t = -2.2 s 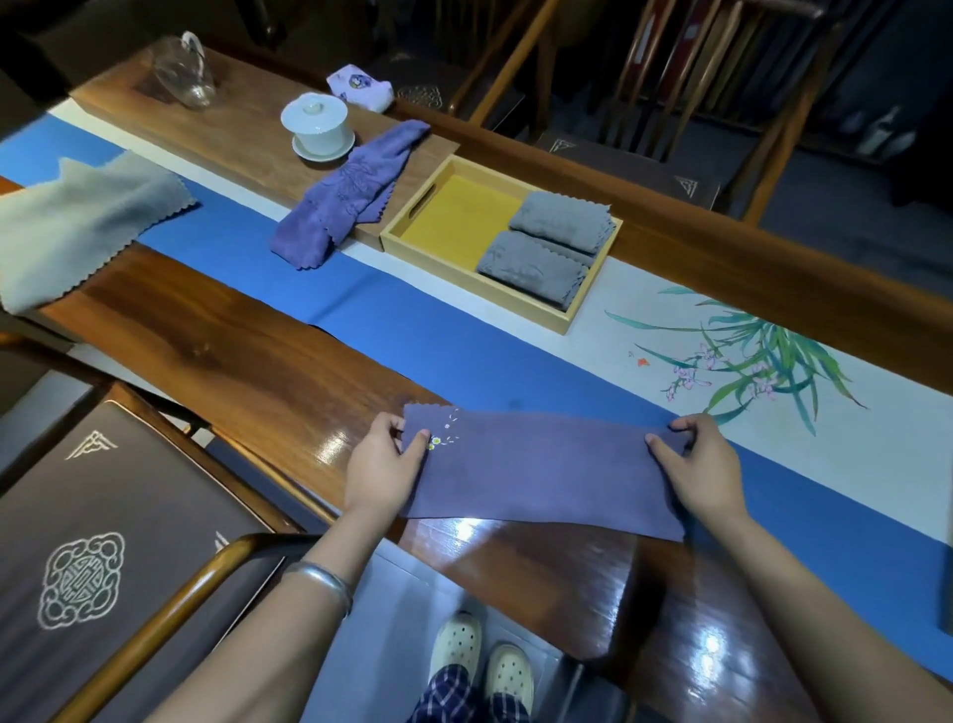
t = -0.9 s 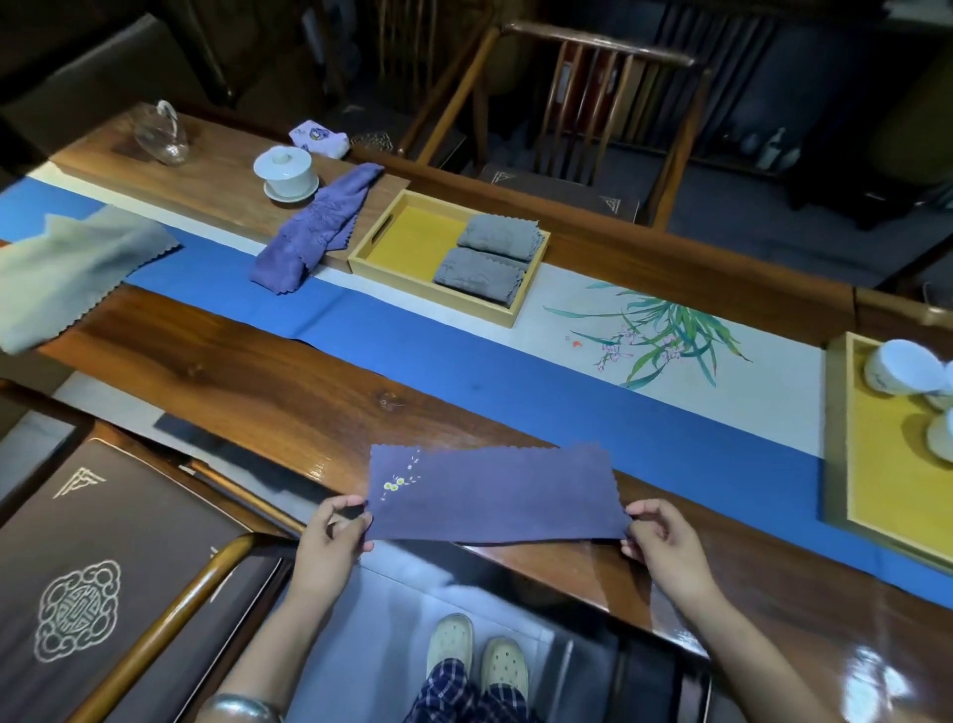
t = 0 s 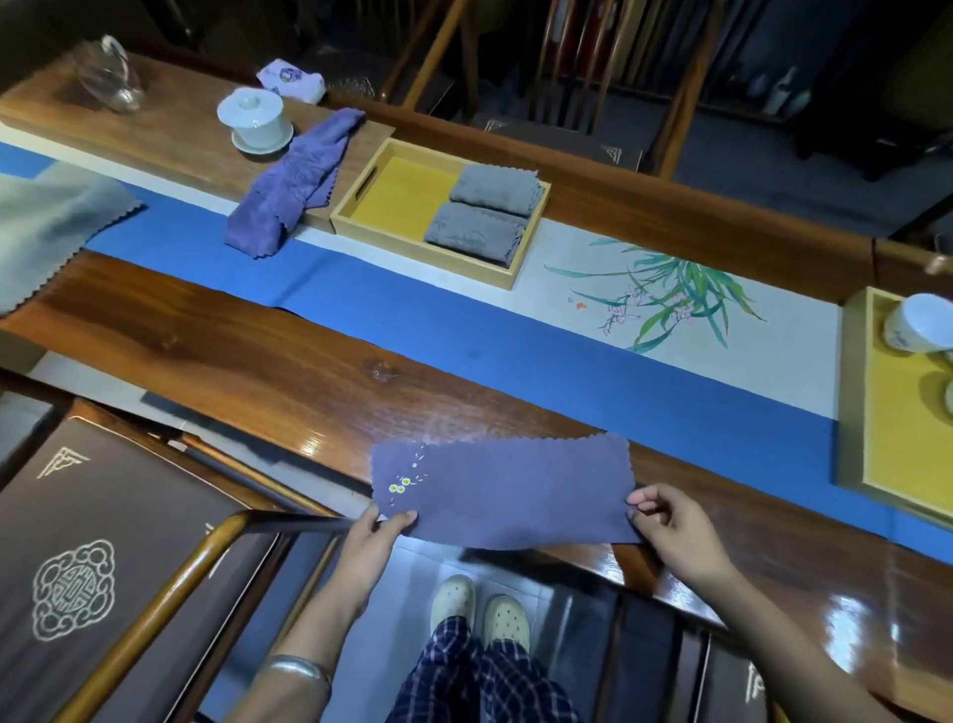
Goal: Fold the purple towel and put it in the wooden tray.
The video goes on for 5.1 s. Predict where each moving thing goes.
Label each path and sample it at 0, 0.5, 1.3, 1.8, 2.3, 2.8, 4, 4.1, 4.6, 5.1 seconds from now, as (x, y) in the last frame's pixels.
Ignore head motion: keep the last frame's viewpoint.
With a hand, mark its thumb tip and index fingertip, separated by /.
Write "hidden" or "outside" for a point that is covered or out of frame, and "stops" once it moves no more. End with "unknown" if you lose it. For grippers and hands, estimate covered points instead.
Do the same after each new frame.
purple towel with embroidered flowers: (503, 492) (506, 517) (506, 547) (494, 499) (484, 489) (484, 494) (587, 485) (595, 447) (451, 125) (465, 170)
left hand: (416, 517)/(412, 511) (397, 562)/(386, 557) (363, 538)/(374, 539) (361, 491)/(361, 504) (391, 499)/(393, 502) (381, 464)/(374, 475) (492, 447)/(484, 437) (477, 415)/(461, 422) (414, 226)/(412, 233) (441, 203)/(421, 212)
right hand: (634, 517)/(630, 508) (641, 522)/(636, 511) (628, 544)/(644, 540) (628, 455)/(619, 467) (605, 460)/(625, 473) (591, 483)/(617, 495) (576, 454)/(591, 464) (562, 416)/(577, 429) (499, 259)/(497, 262) (510, 223)/(527, 234)

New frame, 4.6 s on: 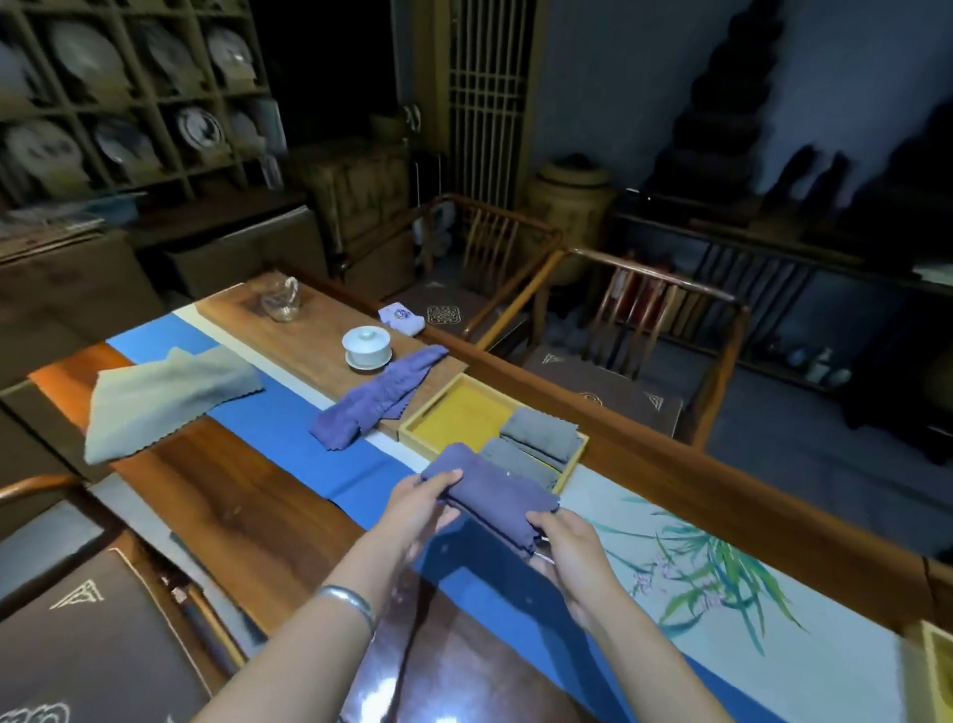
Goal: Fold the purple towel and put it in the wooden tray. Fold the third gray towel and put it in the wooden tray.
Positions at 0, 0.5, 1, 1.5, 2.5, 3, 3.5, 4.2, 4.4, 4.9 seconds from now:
purple towel with embroidered flowers: (491, 498) (516, 457) (526, 631) stops
wooden tray with yellow base: (491, 432) (491, 432) (493, 447) (493, 472) (485, 539) (481, 606) (478, 617) stops
left hand: (461, 475)/(459, 479) (490, 439)/(472, 445) (455, 456)/(449, 456) (456, 509)/(465, 494) (412, 621)/(431, 602) (436, 685)/(436, 676) (340, 615)/(345, 606) (28, 527)/(36, 525) (17, 486)/(21, 489) (84, 455)/(85, 458)
right hand: (527, 519)/(525, 522) (547, 467)/(560, 482) (542, 497)/(550, 512) (563, 536)/(571, 543) (588, 605)/(605, 616) (598, 696)/(616, 708) (542, 615)/(549, 614) (183, 474)/(195, 460) (149, 459)/(159, 447) (175, 431)/(168, 424)

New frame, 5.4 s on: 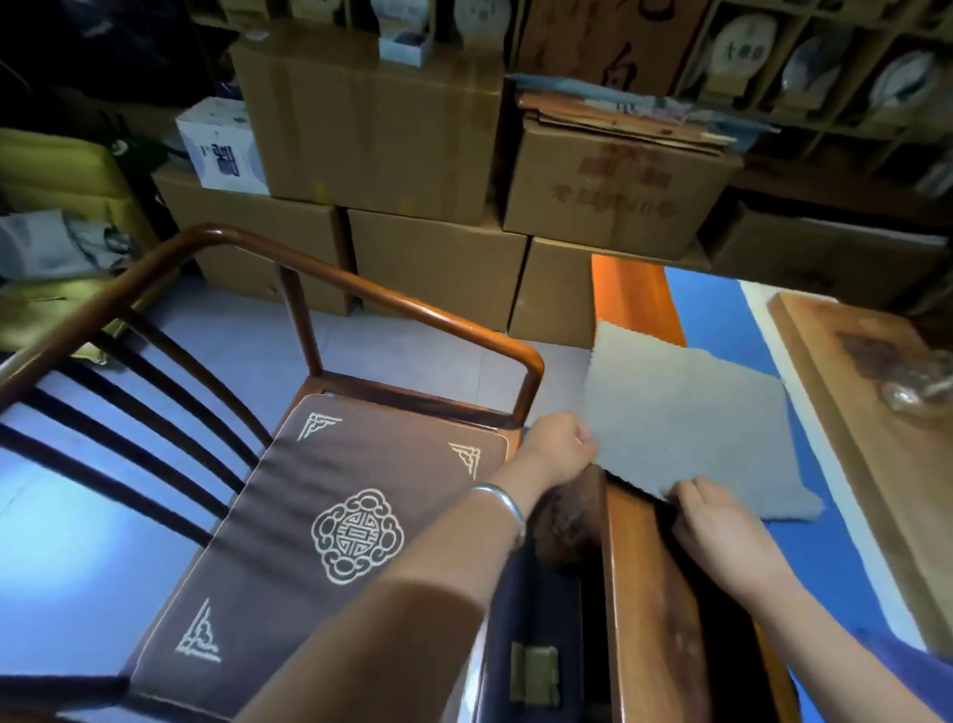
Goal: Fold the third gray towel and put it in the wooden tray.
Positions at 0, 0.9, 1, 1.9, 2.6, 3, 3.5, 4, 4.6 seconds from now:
gray towel with scalloped edges: (694, 425) outside outside hidden hidden hidden hidden hidden hidden
left hand: (587, 446)/(587, 449) outside unknown

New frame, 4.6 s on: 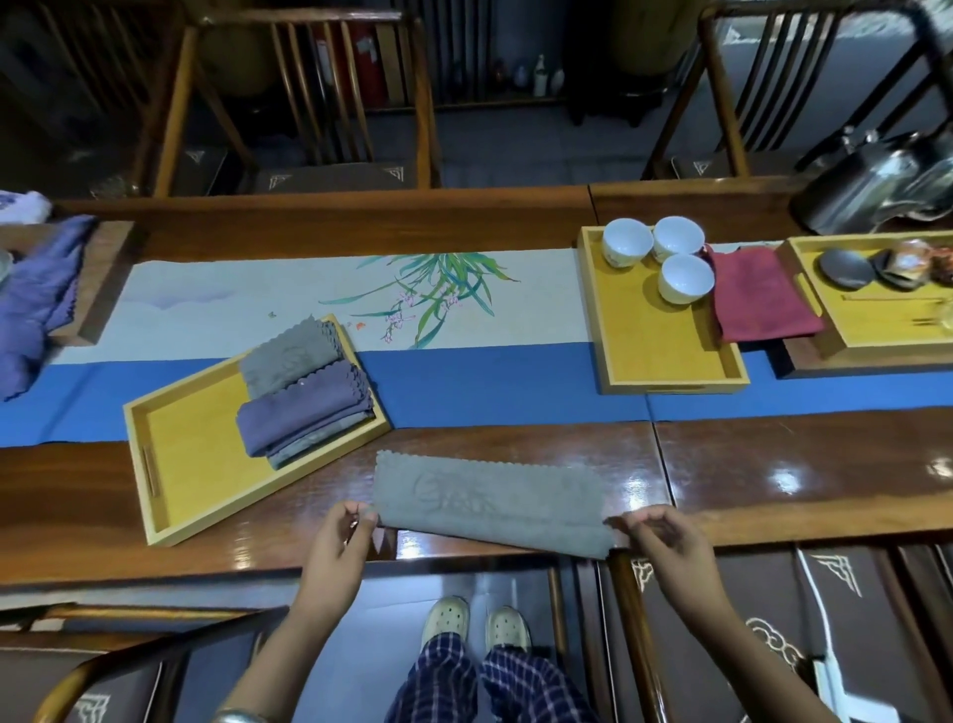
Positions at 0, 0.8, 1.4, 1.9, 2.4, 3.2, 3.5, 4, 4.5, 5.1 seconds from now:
gray towel with scalloped edges: (494, 504) (491, 486) (486, 488) (493, 484) (475, 492) (523, 486) (541, 477) (535, 465) (340, 424) (230, 409)
left hand: (374, 513)/(378, 522) (385, 453)/(386, 455) (396, 467)/(373, 479) (403, 495)/(391, 505) (382, 511)/(372, 507) (482, 479)/(465, 464) (570, 500)/(561, 478) (494, 460)/(492, 448) (261, 438)/(247, 437) (126, 423)/(112, 431)
right hand: (628, 527)/(627, 522) (589, 478)/(607, 495) (583, 463)/(610, 486) (598, 476)/(618, 502) (571, 496)/(573, 500) (561, 484)/(566, 481) (588, 452)/(562, 466) (565, 465)/(563, 455) (362, 416)/(357, 422) (234, 368)/(235, 379)

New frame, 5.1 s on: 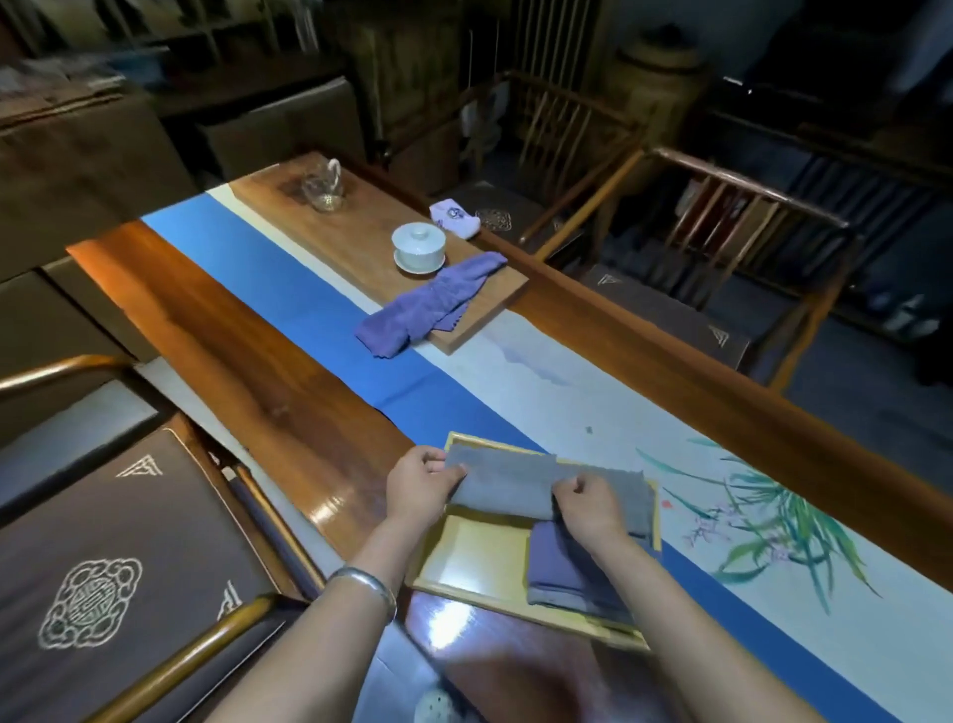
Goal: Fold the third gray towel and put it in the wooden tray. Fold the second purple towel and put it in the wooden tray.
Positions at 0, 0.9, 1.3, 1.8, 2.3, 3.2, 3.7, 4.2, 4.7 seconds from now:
violet towel with dark print: (429, 306) (429, 306) (429, 306) (442, 295) (429, 341) (794, 472) (816, 645) (893, 719) outside
left hand: (462, 465)/(448, 461) (443, 432)/(435, 426) (390, 339)/(379, 329) (395, 348)/(392, 339) (389, 344)/(386, 348) (907, 362)/(899, 383) outside outside outside
right hand: (565, 482)/(571, 504) (543, 458)/(547, 460) (442, 355)/(445, 336) (423, 326)/(408, 308) (437, 351)/(449, 335) outside outside outside outside

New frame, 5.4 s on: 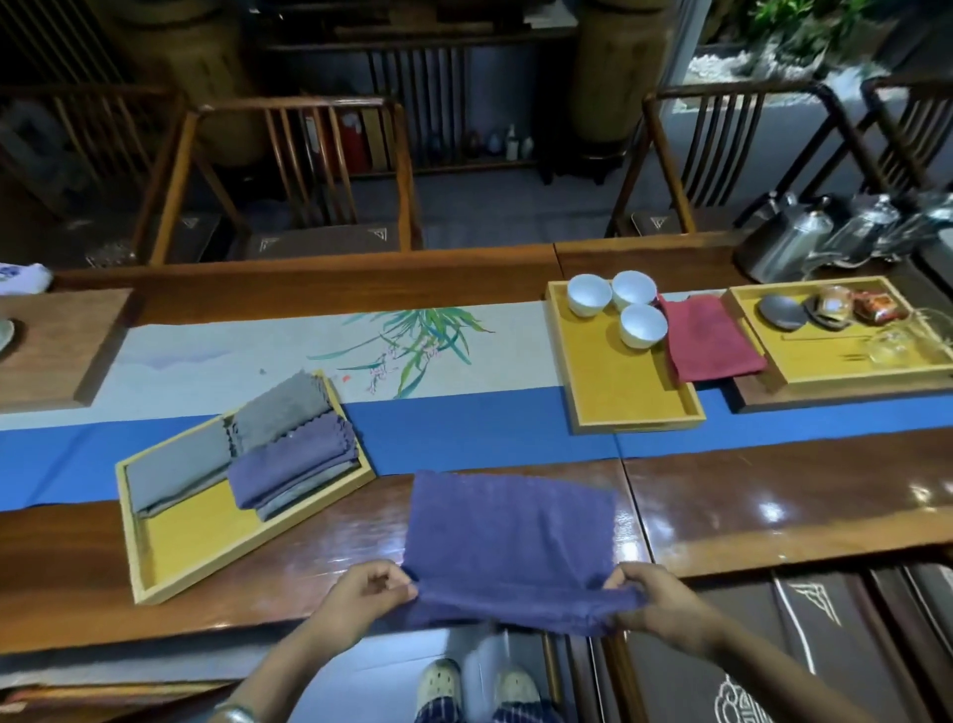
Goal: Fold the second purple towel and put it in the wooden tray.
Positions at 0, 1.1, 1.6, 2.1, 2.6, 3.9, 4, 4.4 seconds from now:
violet towel with dark print: (511, 552) (516, 524) (509, 526) (496, 545) (486, 535) (481, 534) (479, 535) (509, 531)
left hand: (414, 597)/(407, 603) (425, 554)/(412, 533) (407, 560)/(405, 553) (404, 516)/(402, 531) (389, 500)/(389, 514) (403, 528)/(383, 533) (401, 526)/(378, 525) (476, 499)/(447, 470)
right hand: (614, 630)/(616, 608) (599, 566)/(616, 544) (619, 583)/(608, 564) (584, 554)/(587, 546) (583, 531)/(588, 535) (564, 538)/(581, 550) (563, 539)/(573, 552) (565, 532)/(564, 537)

